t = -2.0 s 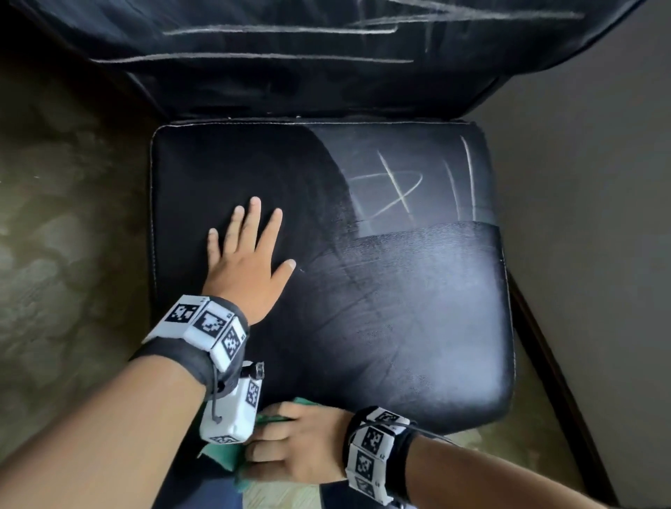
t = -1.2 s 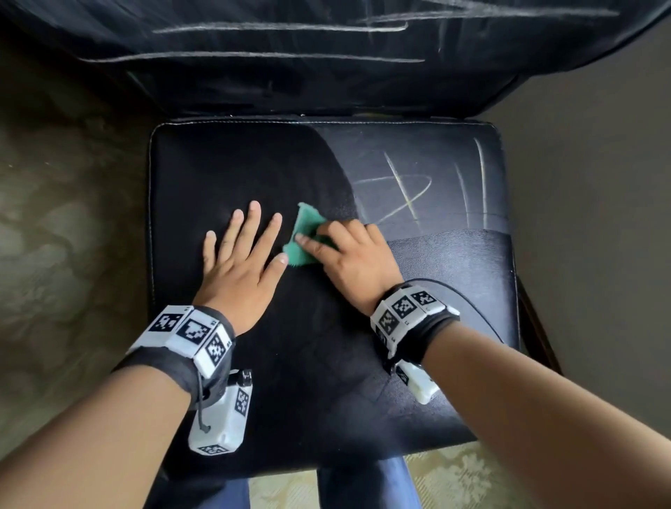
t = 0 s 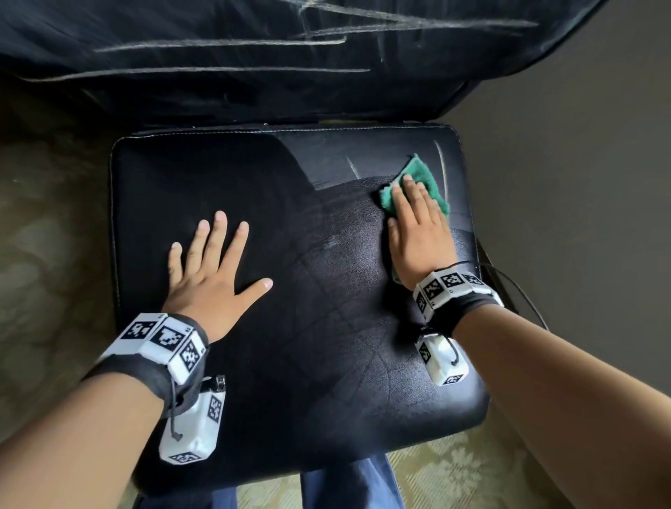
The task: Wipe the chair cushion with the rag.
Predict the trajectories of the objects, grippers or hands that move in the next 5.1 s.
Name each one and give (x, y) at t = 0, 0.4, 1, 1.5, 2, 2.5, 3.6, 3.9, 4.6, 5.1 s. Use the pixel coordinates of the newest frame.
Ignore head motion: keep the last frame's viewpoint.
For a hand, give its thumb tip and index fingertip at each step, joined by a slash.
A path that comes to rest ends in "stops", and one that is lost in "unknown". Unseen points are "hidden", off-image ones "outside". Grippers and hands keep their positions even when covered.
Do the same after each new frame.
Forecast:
green rag: (413, 184) (454, 193) (473, 217) (408, 192) (276, 223) (350, 227) (434, 197) (292, 152) (283, 139) (347, 144)
right hand: (390, 217)/(395, 182) (428, 214)/(445, 186) (473, 219)/(481, 222) (423, 176)/(423, 195) (268, 268)/(255, 238) (341, 263)/(329, 237) (448, 186)/(447, 165) (295, 150)/(292, 125) (269, 164)/(271, 142) (337, 172)/(337, 143)

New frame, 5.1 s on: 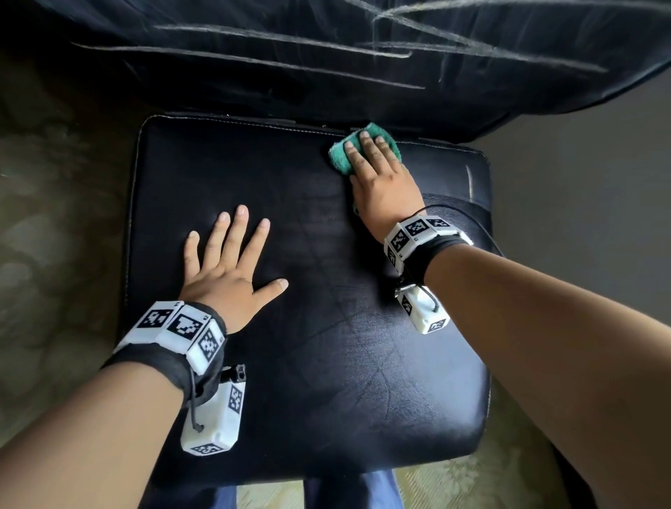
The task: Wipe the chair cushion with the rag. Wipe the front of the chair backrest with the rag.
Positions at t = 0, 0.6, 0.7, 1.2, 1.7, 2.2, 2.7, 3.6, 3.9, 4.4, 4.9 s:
green rag: (363, 148) (465, 169) (473, 172) (486, 197) (489, 262) (468, 245) hidden hidden hidden hidden hidden
left hand: (289, 276)/(263, 218) (290, 275)/(265, 217) (290, 275)/(265, 217) (289, 275)/(266, 216) (287, 274)/(271, 213) (258, 157)/(272, 122) unknown
right hand: (352, 177)/(352, 146) (454, 187)/(462, 157) (459, 190)/(469, 160) (482, 209)/(503, 196) (493, 262)/(498, 276) (469, 232)/(488, 244) unknown

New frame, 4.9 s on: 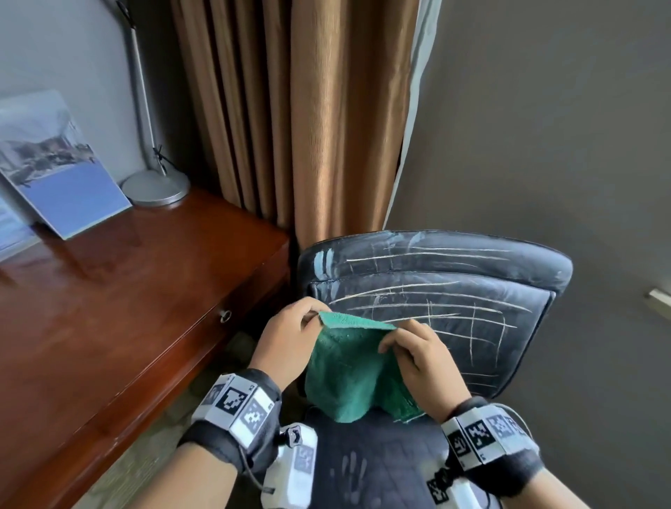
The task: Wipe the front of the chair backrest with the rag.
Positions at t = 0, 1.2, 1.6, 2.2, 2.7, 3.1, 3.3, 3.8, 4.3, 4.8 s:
green rag: (353, 367) (340, 275) (339, 263) (355, 268) (383, 262) (356, 261) (363, 263) (408, 261) (412, 259) (456, 264)
left hand: (320, 315)/(333, 316) (315, 260)/(324, 230) (304, 259)/(310, 228) (318, 236)/(324, 225) (319, 252)/(330, 230) (314, 262)/(324, 239) (316, 263)/(327, 239) (326, 262)/(336, 231) (375, 247)/(370, 220) (376, 251)/(366, 228)
right hand: (400, 348)/(383, 353) (364, 240)/(365, 228) (308, 270)/(316, 239) (344, 248)/(333, 230) (359, 249)/(381, 222) (319, 257)/(328, 230) (335, 254)/(334, 229) (394, 246)/(397, 222) (396, 244)/(398, 220) (441, 252)/(444, 225)

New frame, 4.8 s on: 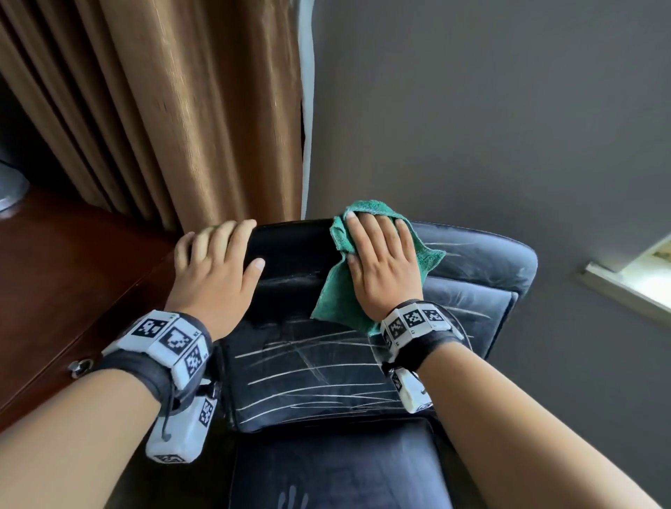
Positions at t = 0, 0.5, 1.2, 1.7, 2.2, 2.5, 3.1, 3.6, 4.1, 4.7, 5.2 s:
green rag: (371, 264) (437, 268) (342, 262) (316, 264) (400, 259) (447, 262) (482, 286) (475, 301) (408, 287) (333, 290) (289, 312)
left hand: (258, 261)/(246, 229) (256, 261)/(246, 228) (243, 264)/(239, 229) (250, 263)/(242, 227) (245, 259)/(238, 223) (247, 257)/(236, 222) (239, 266)/(223, 229) (233, 267)/(218, 230) (237, 268)/(225, 229) (235, 266)/(223, 233) (232, 265)/(226, 226)
right hand: (350, 251)/(351, 214) (427, 250)/(438, 216) (303, 259)/(314, 214) (278, 261)/(275, 220) (361, 262)/(370, 214) (410, 261)/(423, 215) (487, 271)/(516, 244) (483, 288)/(511, 278) (379, 276)/(378, 245) (302, 292)/(303, 253) (253, 323)/(245, 288)

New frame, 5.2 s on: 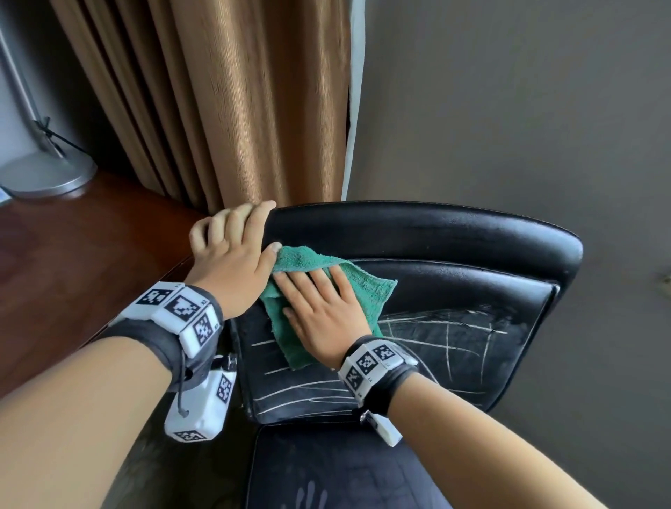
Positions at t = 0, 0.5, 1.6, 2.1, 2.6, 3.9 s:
green rag: (325, 297) (435, 295) (315, 311) (322, 316) (334, 312) (280, 366)
left hand: (273, 242)/(269, 204) (280, 240)/(276, 203) (279, 240)/(280, 202) (287, 245)/(285, 200) (229, 275)/(214, 250) (206, 276)/(203, 257)
right hand: (289, 305)/(283, 268) (409, 288)/(434, 253) (246, 315)/(253, 283) (287, 319)/(270, 295) (309, 305)/(300, 274) (260, 365)/(235, 346)

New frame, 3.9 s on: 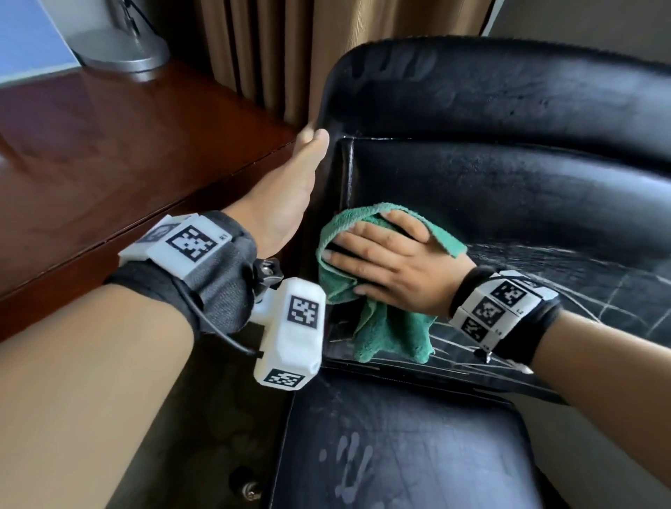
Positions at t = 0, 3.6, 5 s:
green rag: (383, 278) (360, 320) (343, 364)
left hand: (322, 136)/(308, 126) (368, 229)/(305, 169) (384, 268)/(361, 202)
right hand: (355, 273)/(332, 243) (353, 330)/(347, 303) (379, 390)/(353, 372)

